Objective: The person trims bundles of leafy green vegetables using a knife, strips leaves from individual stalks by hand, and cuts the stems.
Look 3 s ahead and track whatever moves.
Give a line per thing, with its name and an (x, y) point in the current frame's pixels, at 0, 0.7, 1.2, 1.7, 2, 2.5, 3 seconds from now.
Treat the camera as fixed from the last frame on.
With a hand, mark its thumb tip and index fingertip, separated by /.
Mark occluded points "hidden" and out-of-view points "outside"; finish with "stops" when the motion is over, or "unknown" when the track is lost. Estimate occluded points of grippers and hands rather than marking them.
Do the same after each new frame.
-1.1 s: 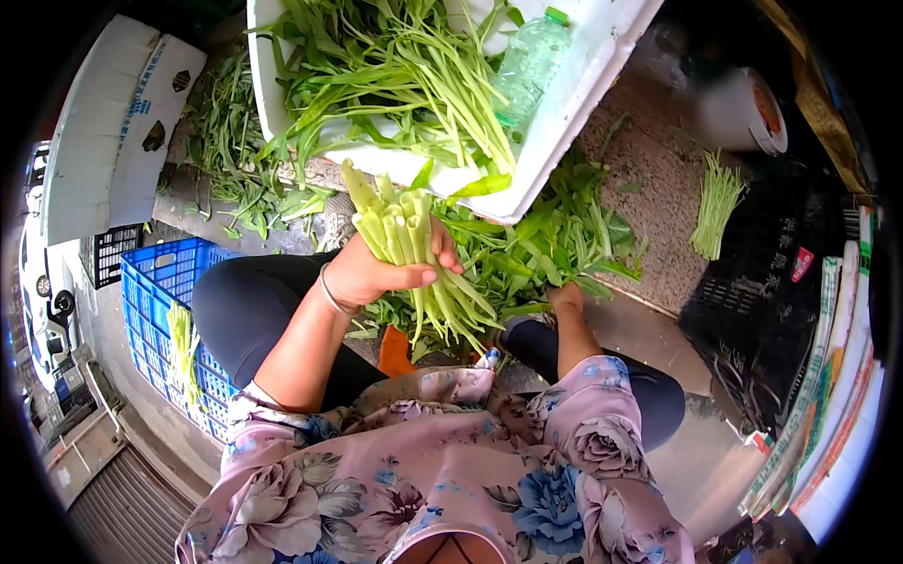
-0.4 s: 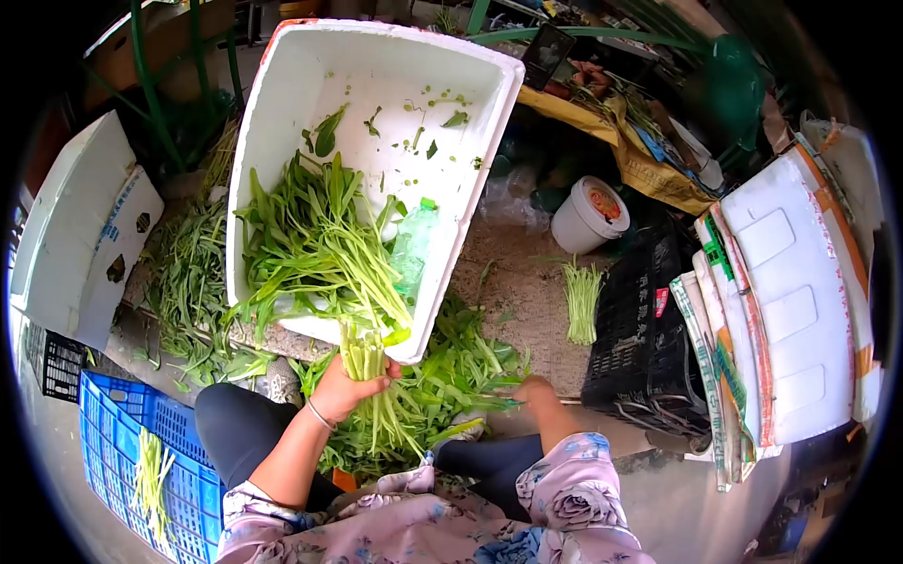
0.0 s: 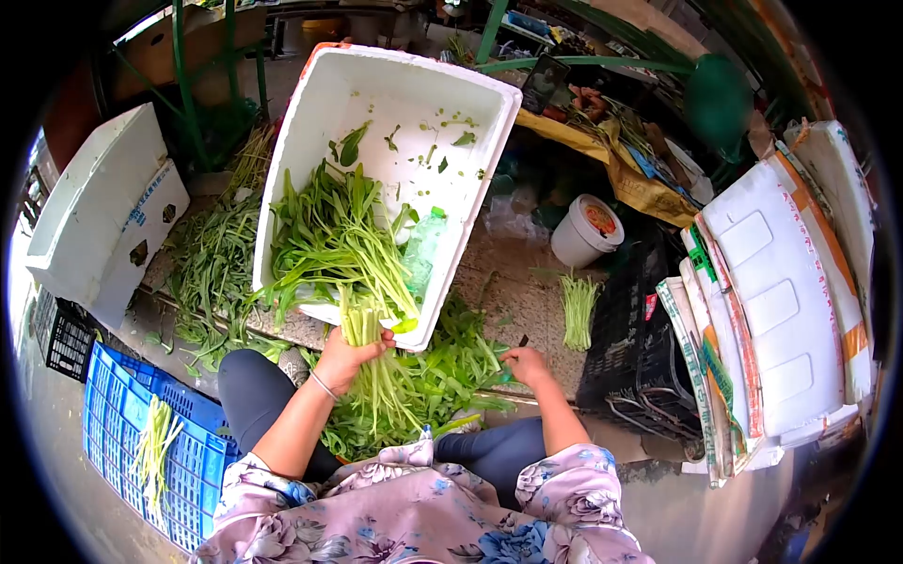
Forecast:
bundle of green vegetable stems: (367, 343) (367, 329) (354, 296) (377, 302) (379, 312) (394, 348) (403, 355)
small knife with green handle: (514, 360) (435, 337) (465, 300) (427, 321) (445, 324) (431, 351) (434, 353)
left hand: (382, 350)/(383, 330) (385, 337)/(389, 320) (374, 295)/(378, 273) (400, 305)/(400, 288) (403, 324)/(398, 308) (414, 363)/(420, 339) (416, 364)/(416, 336)
right hand: (509, 362)/(503, 357) (424, 341)/(423, 327) (438, 301)/(439, 302) (398, 319)/(402, 320) (427, 331)/(426, 320) (435, 358)/(434, 333) (438, 356)/(429, 339)

